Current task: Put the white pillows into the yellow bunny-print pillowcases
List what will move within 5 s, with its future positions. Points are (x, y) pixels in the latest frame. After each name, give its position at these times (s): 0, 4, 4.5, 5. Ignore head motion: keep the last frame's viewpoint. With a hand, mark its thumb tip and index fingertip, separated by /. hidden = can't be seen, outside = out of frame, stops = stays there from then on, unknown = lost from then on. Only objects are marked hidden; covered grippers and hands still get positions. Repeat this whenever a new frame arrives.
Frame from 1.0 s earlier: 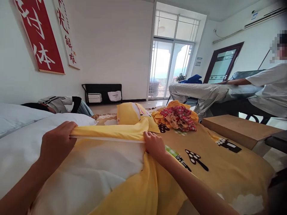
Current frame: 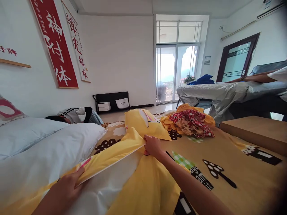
yellow bunny-print pillowcase: (119, 176) (110, 167) (102, 170) (105, 176)
white pillow: (108, 185) hidden (96, 193) (117, 177)
right hand: (148, 143)/(145, 142) (143, 137)/(140, 138) (142, 133)/(140, 135) (141, 138)/(142, 139)

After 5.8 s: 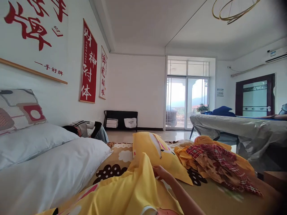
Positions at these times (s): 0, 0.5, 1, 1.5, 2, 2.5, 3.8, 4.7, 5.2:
yellow bunny-print pillowcase: (121, 196) (115, 206) outside outside outside outside outside outside outside
white pillow: (149, 210) outside outside outside outside hidden hidden hidden hidden
right hand: (149, 168)/(151, 174) (147, 159)/(148, 164) (158, 145)/(158, 151) (176, 148)/(178, 158) (171, 148)/(172, 159) (172, 172)/(176, 185) (175, 156)/(177, 170) (171, 147)/(168, 151) (169, 147)/(167, 147)

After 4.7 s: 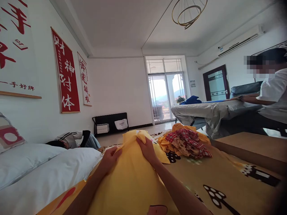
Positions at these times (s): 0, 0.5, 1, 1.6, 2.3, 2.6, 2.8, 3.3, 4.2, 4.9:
yellow bunny-print pillowcase: (123, 188) (121, 188) (127, 181) (125, 190) (125, 186) (123, 187) (124, 190) (122, 189) (123, 190) (118, 193)
left hand: (123, 149)/(121, 156) (130, 141)/(129, 141) (135, 138)/(133, 142) (136, 147)/(134, 147) (134, 145)/(131, 150) (133, 149)/(131, 151) (135, 150)/(133, 153) (129, 144)/(123, 154) (132, 146)/(131, 147) (122, 151)/(121, 152)
right hand: (138, 138)/(138, 141) (133, 138)/(134, 138) (136, 140)/(137, 143) (134, 146)/(136, 146) (135, 144)/(137, 149) (133, 145)/(133, 148) (132, 146)/(134, 149) (138, 149)/(138, 155) (135, 145)/(135, 148) (140, 165)/(142, 168)

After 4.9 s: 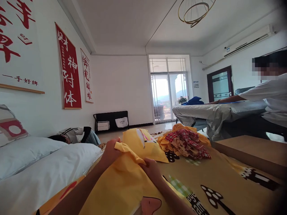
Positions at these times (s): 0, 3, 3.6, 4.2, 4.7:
yellow bunny-print pillowcase: (117, 188) (107, 167) (110, 173) stops
left hand: (121, 148)/(120, 149) (95, 134)/(97, 134) (150, 132)/(147, 136) (154, 135)/(149, 137) (151, 140)/(143, 142)
right hand: (139, 163)/(140, 166) (144, 125)/(145, 128) (157, 128)/(157, 130) (153, 134)/(151, 135) (148, 134)/(151, 135)

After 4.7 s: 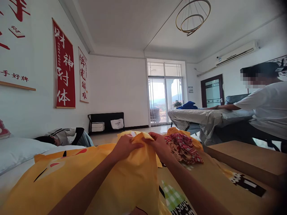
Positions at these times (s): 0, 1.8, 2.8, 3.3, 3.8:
yellow bunny-print pillowcase: (96, 182) hidden (76, 192) (83, 191) (87, 201)
white pillow: hidden hidden (67, 200) outside outside

